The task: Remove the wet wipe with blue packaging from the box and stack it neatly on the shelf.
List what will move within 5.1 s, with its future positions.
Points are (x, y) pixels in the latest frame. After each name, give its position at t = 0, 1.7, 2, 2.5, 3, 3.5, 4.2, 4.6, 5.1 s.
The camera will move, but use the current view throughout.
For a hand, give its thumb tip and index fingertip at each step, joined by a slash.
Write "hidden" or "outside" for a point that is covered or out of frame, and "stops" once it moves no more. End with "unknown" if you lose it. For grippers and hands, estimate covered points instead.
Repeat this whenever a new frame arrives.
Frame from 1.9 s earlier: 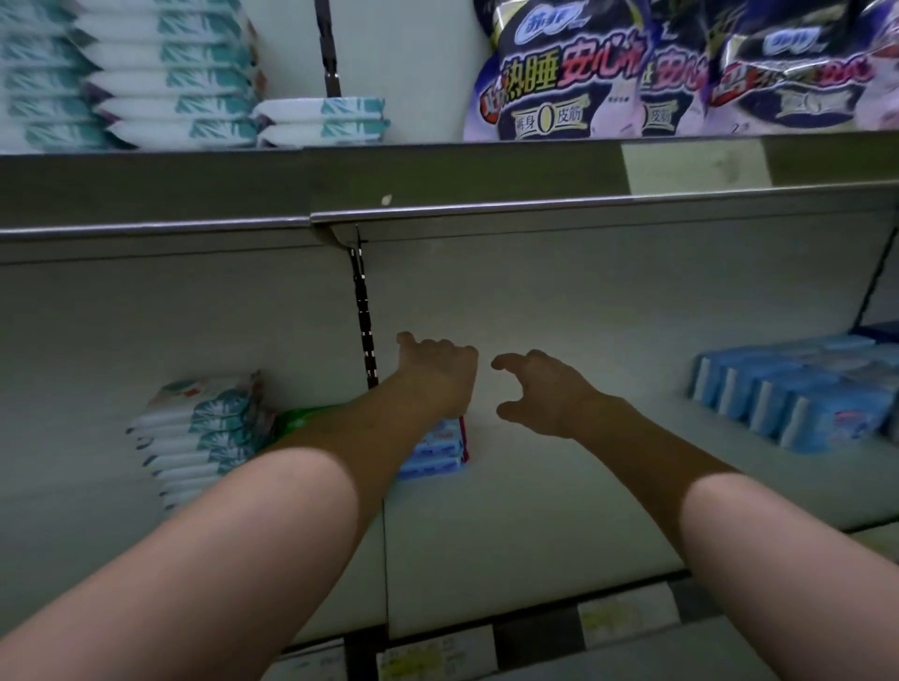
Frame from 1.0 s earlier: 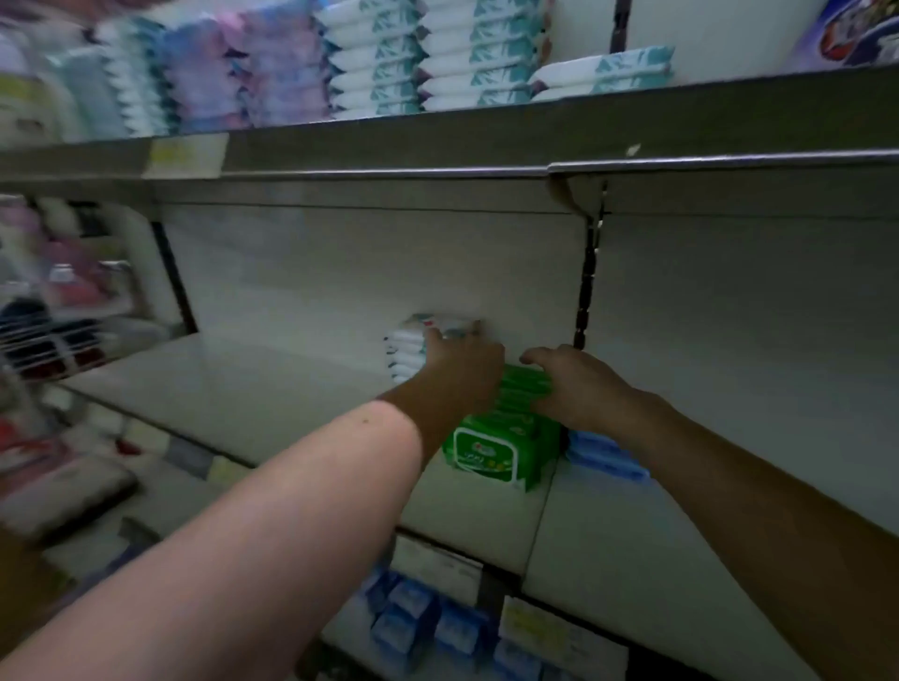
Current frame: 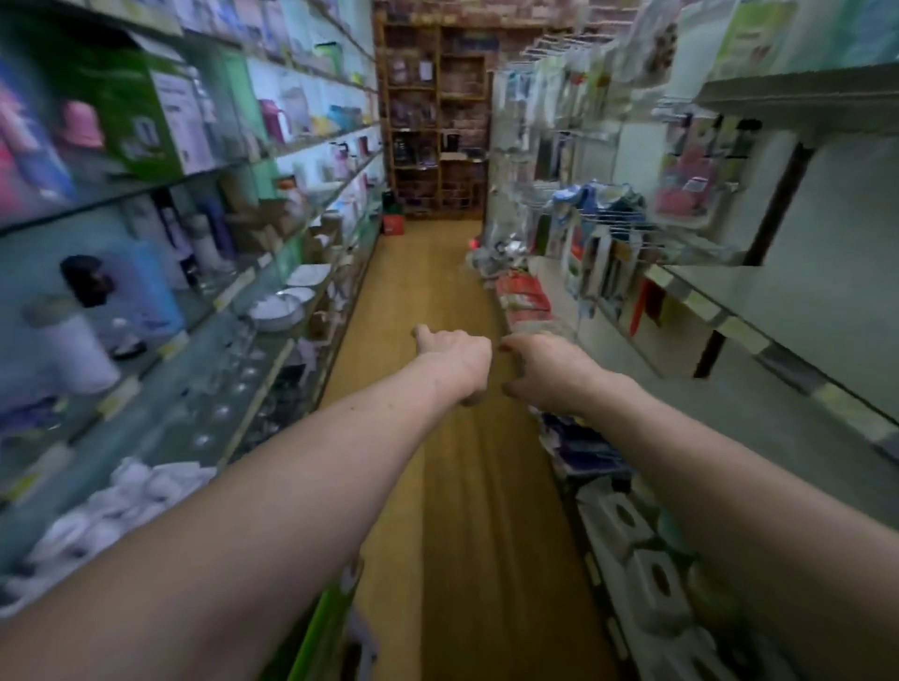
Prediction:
blue wet wipe pack: hidden outside outside outside (160, 649) (200, 516) (246, 390) (278, 336) (414, 321)
white wet wipe pack with teal leaf print: hidden hidden hidden outside (170, 673) (212, 548) (229, 431) (256, 382) (382, 357)
left hand: (470, 381)/(478, 350) outside outside outside (147, 639)/(162, 648) (177, 514)/(203, 508) (196, 431)/(199, 424) (236, 348)/(243, 357) (391, 304)/(398, 325)
right hand: (496, 388)/(494, 342) outside outside outside (150, 631)/(163, 639) (200, 502)/(206, 514) (257, 371)/(259, 384) (285, 319)/(288, 334) (423, 304)/(424, 327)

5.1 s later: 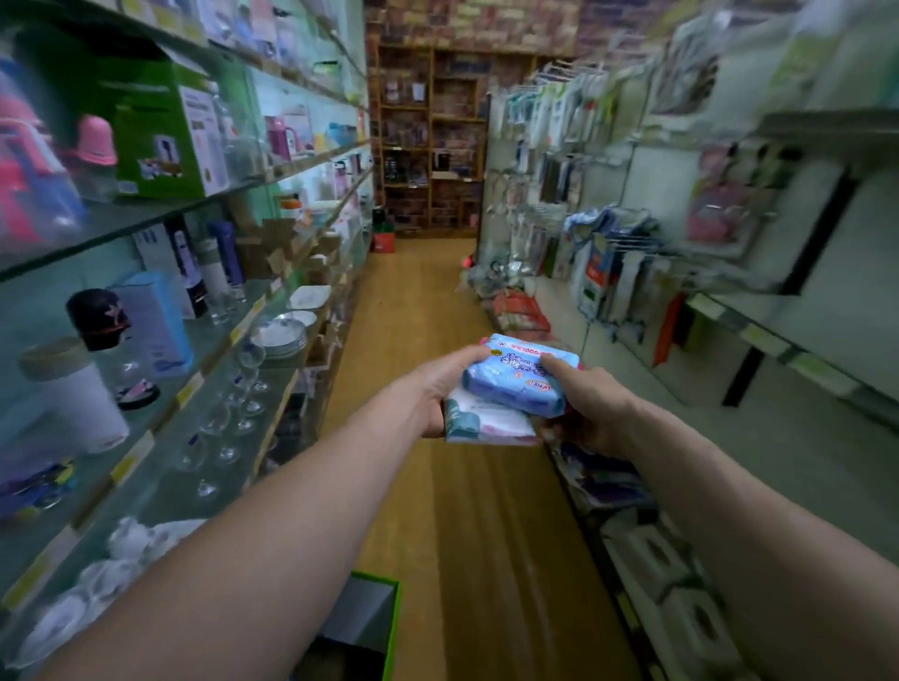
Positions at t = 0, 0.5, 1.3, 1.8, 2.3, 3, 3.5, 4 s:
blue wet wipe pack: (521, 375) outside hidden hidden hidden hidden hidden hidden
white wet wipe pack with teal leaf print: (489, 418) (877, 481) outside outside outside outside outside hidden
left hand: (498, 356)/(505, 380) outside outside outside outside outside outside outside
right hand: (535, 356)/(531, 381) outside unknown

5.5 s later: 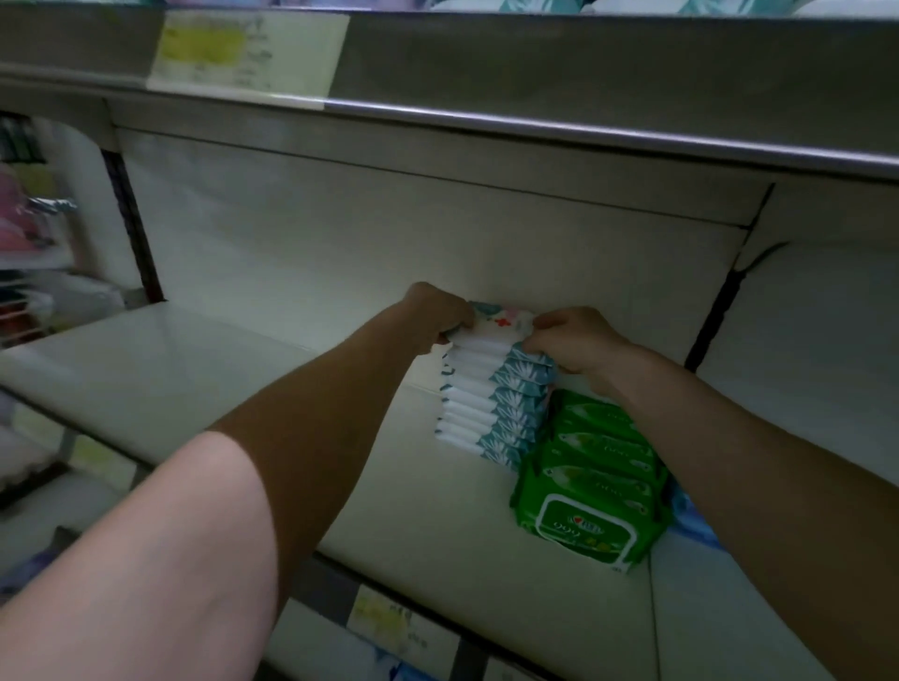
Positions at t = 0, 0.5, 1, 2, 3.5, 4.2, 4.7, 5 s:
right hand: (531, 357)/(547, 346) (528, 351)/(526, 336) (509, 347)/(506, 317) unknown

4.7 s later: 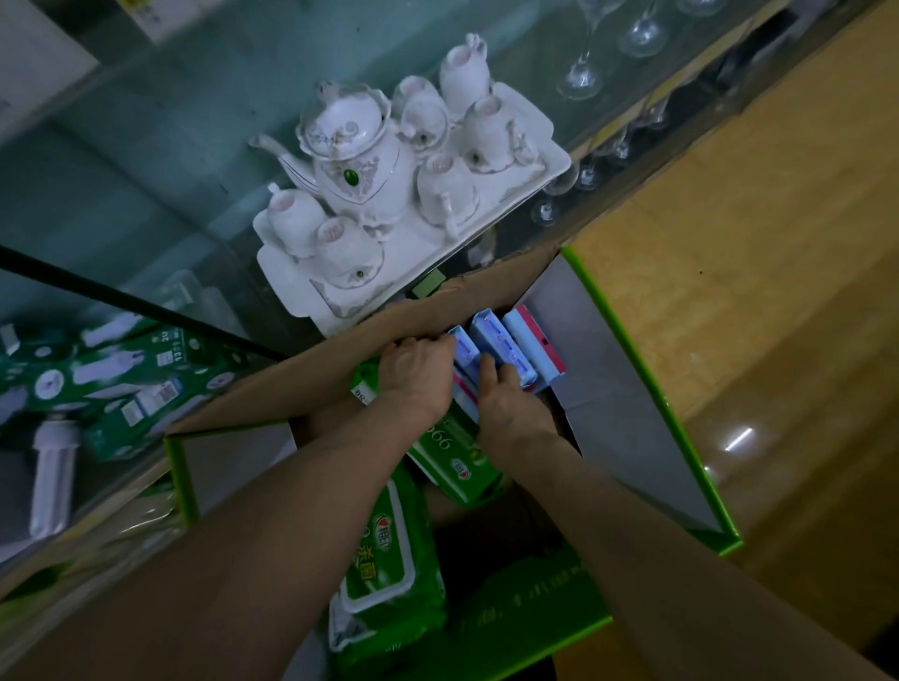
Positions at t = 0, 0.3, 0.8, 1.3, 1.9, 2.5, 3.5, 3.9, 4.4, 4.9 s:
blue wet wipe pack: (465, 395) (462, 394) (505, 398) (536, 466) hidden hidden hidden hidden hidden hidden
blue wet wipe pack: (466, 355) (464, 352) (517, 358) (749, 459) hidden hidden hidden hidden hidden hidden
left hand: (434, 363)/(442, 345) (444, 379)/(437, 339) (504, 412)/(506, 327) (771, 416)/(703, 451) unknown
right hand: (482, 416)/(489, 344) (457, 414)/(482, 348) (505, 409)/(531, 351) (872, 400)/(810, 415) unknown

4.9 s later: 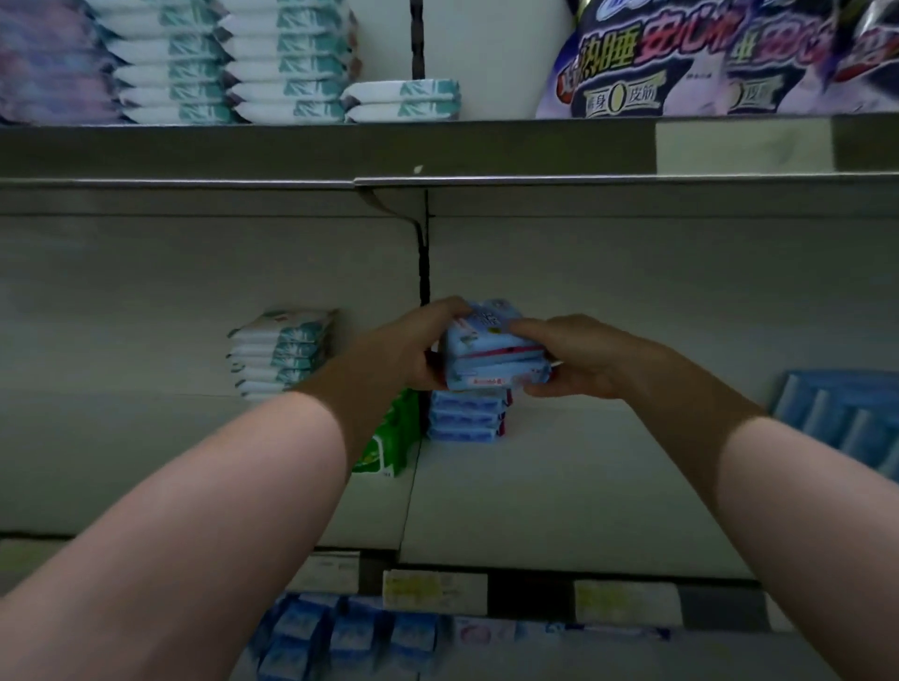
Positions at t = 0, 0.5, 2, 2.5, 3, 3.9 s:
blue wet wipe pack: (496, 374) (486, 367) (468, 373) stops
blue wet wipe pack: (492, 334) (534, 334) (491, 332) (469, 304) (477, 324) (476, 314)
left hand: (482, 315)/(485, 340) (505, 304)/(499, 333) (430, 343)/(430, 353) (454, 287)/(466, 317) (479, 297)/(473, 319) (460, 272)/(476, 321)
right hand: (501, 328)/(505, 348) (539, 333)/(531, 343) (520, 332)/(520, 334) (469, 321)/(491, 308) (477, 301)/(476, 318) (495, 347)/(485, 341)

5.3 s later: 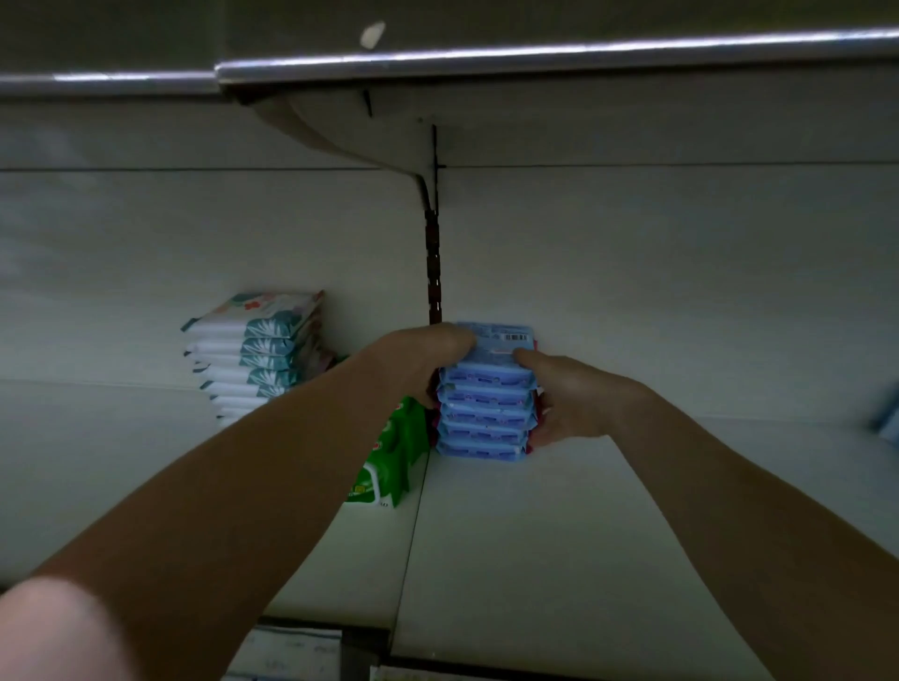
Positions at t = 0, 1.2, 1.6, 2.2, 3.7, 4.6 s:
blue wet wipe pack: (489, 355) (487, 359) (485, 367) (457, 384) hidden hidden
left hand: (477, 353)/(479, 378) (481, 351)/(464, 346) (454, 337)/(439, 341) (21, 514)/(22, 521) unknown
right hand: (509, 360)/(497, 393) (494, 356)/(520, 338) (488, 343)/(497, 336) (48, 528)/(61, 477) unknown

